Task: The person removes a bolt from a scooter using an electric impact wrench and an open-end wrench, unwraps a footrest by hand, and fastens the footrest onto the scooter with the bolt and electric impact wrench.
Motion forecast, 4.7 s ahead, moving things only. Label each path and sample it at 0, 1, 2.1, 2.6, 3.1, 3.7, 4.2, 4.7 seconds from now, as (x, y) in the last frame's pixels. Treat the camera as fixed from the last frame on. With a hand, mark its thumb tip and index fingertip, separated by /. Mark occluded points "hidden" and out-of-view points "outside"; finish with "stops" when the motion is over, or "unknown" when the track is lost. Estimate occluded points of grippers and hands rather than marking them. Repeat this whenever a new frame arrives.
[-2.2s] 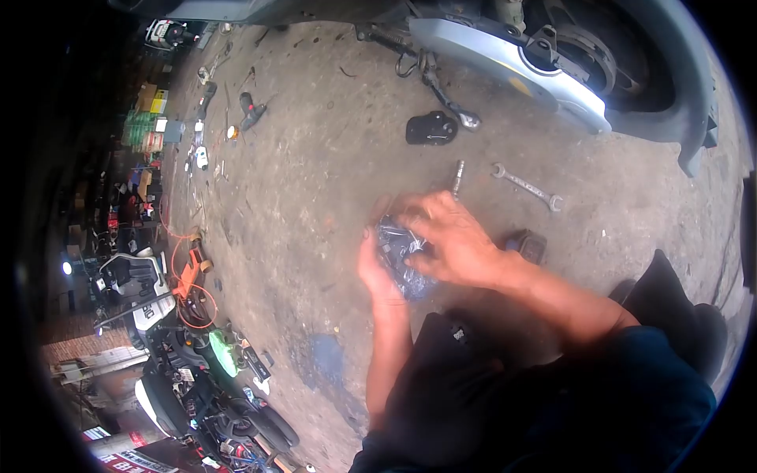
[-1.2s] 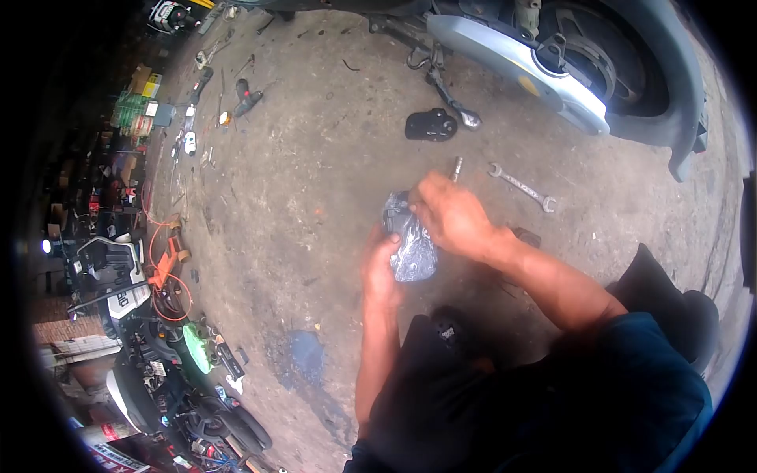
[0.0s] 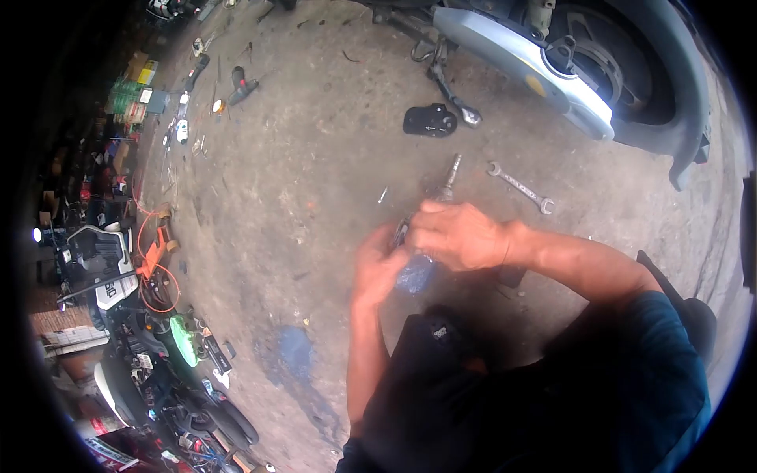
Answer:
black folding footrest: (402, 239) (381, 231) (403, 238) (380, 223) (398, 223) (397, 231) (398, 231) (338, 273)
clear plastic bag: (414, 272) (395, 266) (424, 285) (419, 219) (430, 219) (436, 220) (425, 224) (431, 280)
left hand: (407, 242)/(404, 224) (372, 233)/(366, 229) (389, 237)/(381, 229) (376, 233)/(355, 229) (397, 234)/(379, 225) (398, 238)/(385, 224) (403, 235)/(400, 231) (303, 271)/(319, 249)
right hand: (424, 249)/(421, 244) (422, 258)/(408, 256) (432, 285)/(445, 272) (404, 227)/(411, 209) (425, 207)/(425, 199) (434, 198)/(424, 197) (420, 216)/(415, 220) (417, 278)/(408, 246)

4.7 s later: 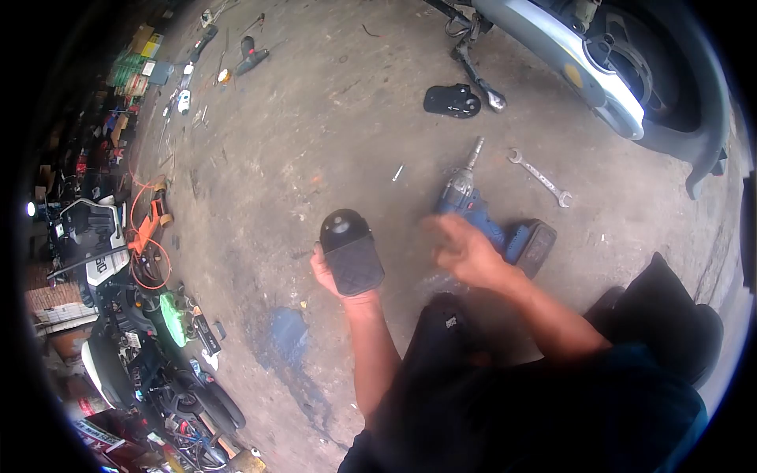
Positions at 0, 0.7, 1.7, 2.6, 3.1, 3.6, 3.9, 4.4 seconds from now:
black folding footrest: (350, 252) (443, 193) (513, 164) (527, 166) (519, 178) (509, 183) (530, 118) (543, 111)
left hand: (311, 248)/(331, 224) (406, 194)/(412, 186) (526, 178)/(511, 160) (544, 184)/(534, 167) (538, 197)/(526, 176) (533, 196)/(519, 181) (518, 100)/(523, 105) (508, 62)/(515, 90)
right hand: (437, 261)/(429, 226) (479, 166)/(470, 168) (535, 126)/(516, 156) (555, 114)/(531, 134) (548, 124)/(523, 142) (541, 118)/(504, 146) (582, 88)/(544, 87) (571, 121)/(574, 87)

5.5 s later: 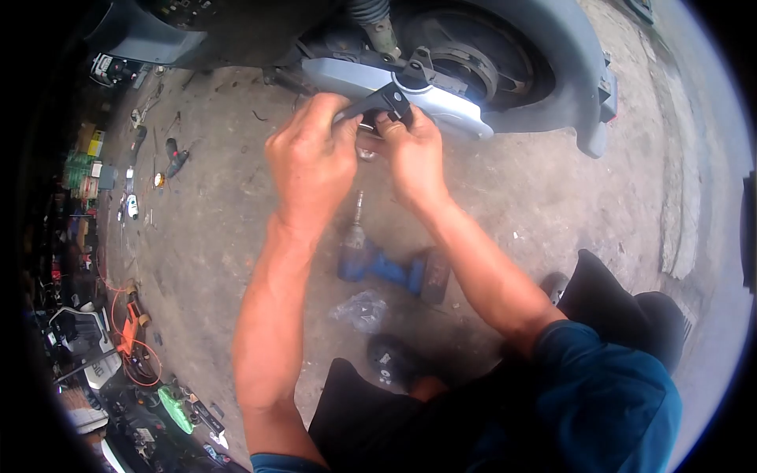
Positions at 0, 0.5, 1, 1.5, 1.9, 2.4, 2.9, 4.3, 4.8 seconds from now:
black folding footrest: (378, 105) (397, 73) (384, 80) (406, 76) (414, 77) (401, 105) (333, 159) (390, 84) (378, 86)
silver bolt: (300, 239) (300, 239) (300, 239) (300, 239) (300, 239) (300, 239) (300, 239) (328, 130) hidden
left hand: (351, 119)/(345, 107) (363, 91)/(365, 83) (355, 72)/(359, 52) (373, 72)/(389, 57) (381, 90)/(395, 70) (380, 75)/(403, 67) (322, 169)/(317, 129) (323, 154)/(338, 152) (375, 117)/(385, 119)
right hand: (384, 115)/(373, 101) (390, 83)/(383, 79) (474, 98)/(472, 79) (451, 80)/(440, 46) (449, 70)/(438, 49) (429, 62)/(421, 50) (363, 164)/(363, 140) (415, 106)/(409, 92) (408, 105)/(410, 75)

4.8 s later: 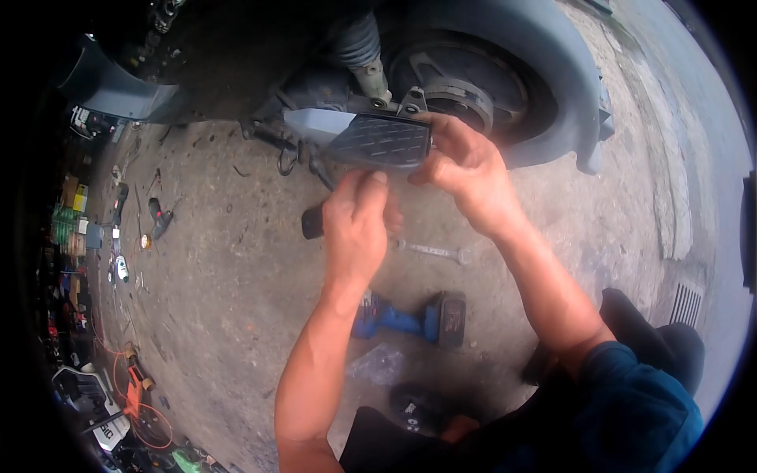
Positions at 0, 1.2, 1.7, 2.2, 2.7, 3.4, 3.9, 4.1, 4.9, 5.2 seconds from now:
black folding footrest: (381, 141) (400, 151) (398, 154) (389, 137) (396, 132) (422, 122) (360, 223) (353, 238) (338, 248) (325, 184)
silver bolt: hidden hidden hidden hidden hidden hidden (268, 226) (257, 228) (268, 154) (194, 140)
left hand: (380, 177)/(389, 175) (410, 123)/(407, 119) (403, 129)/(405, 124) (400, 113)/(396, 108) (418, 114)/(396, 108) (391, 172)/(379, 160) (276, 214)/(265, 236) (257, 218)/(254, 236) (276, 152)/(269, 163) (206, 157)/(199, 160)
right hand: (419, 162)/(413, 123) (441, 162)/(445, 106) (439, 163)/(444, 113) (433, 151)/(438, 101) (441, 134)/(440, 92) (452, 131)/(455, 85) (383, 200)/(380, 180) (379, 238)/(365, 205) (378, 245)/(362, 202) (367, 185)/(363, 179)

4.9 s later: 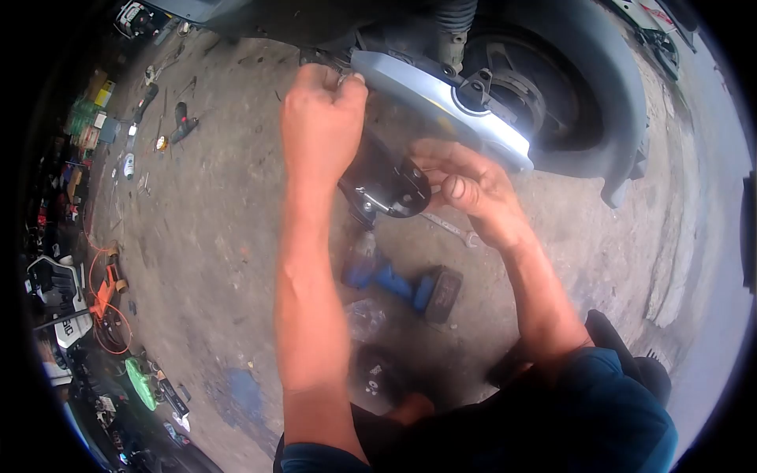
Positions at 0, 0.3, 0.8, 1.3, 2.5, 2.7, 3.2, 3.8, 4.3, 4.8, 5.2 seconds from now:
black folding footrest: (384, 180) (394, 118) (436, 67) (443, 118) (448, 82) (426, 94) (424, 100) (437, 101) (441, 96) (451, 87) (456, 82)
silver bolt: (345, 76) (295, 32) (424, 139) hidden (472, 98) (458, 96) (457, 100) (460, 103) (462, 102) (478, 99) (483, 97)
left hand: (354, 77)/(340, 85) (303, 50)/(287, 54) (426, 157)/(407, 138) (432, 132)/(422, 117) (474, 111)/(454, 101) (462, 111)/(437, 101) (458, 116)/(437, 106) (461, 119)/(447, 109) (462, 111)/(448, 102) (476, 109)/(463, 98) (484, 108)/(474, 93)
right hand: (428, 185)/(415, 148) (437, 130)/(425, 127) (464, 120)/(459, 91) (463, 141)/(477, 94) (477, 34)/(449, 44) (478, 30)/(452, 40) (450, 52)/(447, 35) (448, 49)/(445, 40) (452, 54)/(445, 47) (472, 62)/(460, 54) (471, 64)/(461, 50)

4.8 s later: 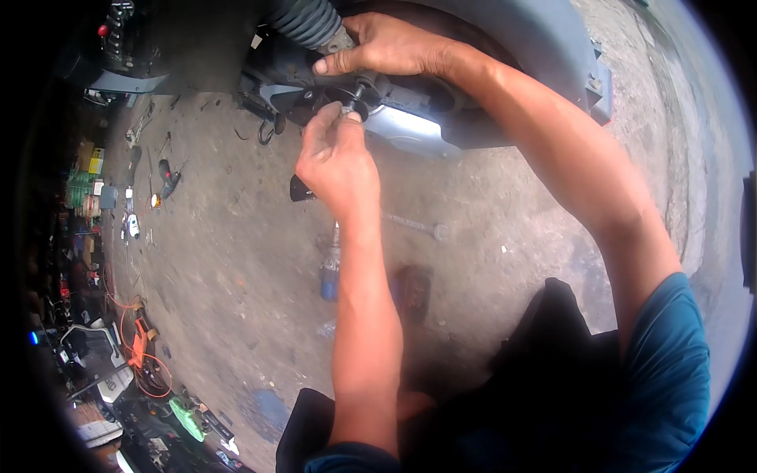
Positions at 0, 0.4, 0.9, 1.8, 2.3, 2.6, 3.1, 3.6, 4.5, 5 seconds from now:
black folding footrest: (319, 103) (318, 97) (322, 93) (323, 92) (326, 93) (326, 88) (342, 88) (349, 99) (342, 99) (339, 102)
left hand: (350, 115)/(341, 106) (360, 110)/(347, 98) (358, 103)/(350, 92) (356, 100)/(346, 89) (356, 114)/(350, 100) (357, 111)/(349, 98) (361, 108)/(357, 98) (352, 101)/(341, 96) (354, 100)/(343, 92) (355, 115)/(345, 107)
right hand: (321, 72)/(325, 62) (323, 73)/(329, 56) (324, 74)/(330, 55) (346, 70)/(356, 45) (338, 65)/(345, 50) (338, 64)/(347, 48) (340, 63)/(351, 47) (348, 60)/(350, 57) (377, 87)/(382, 85) (375, 104)/(384, 103)

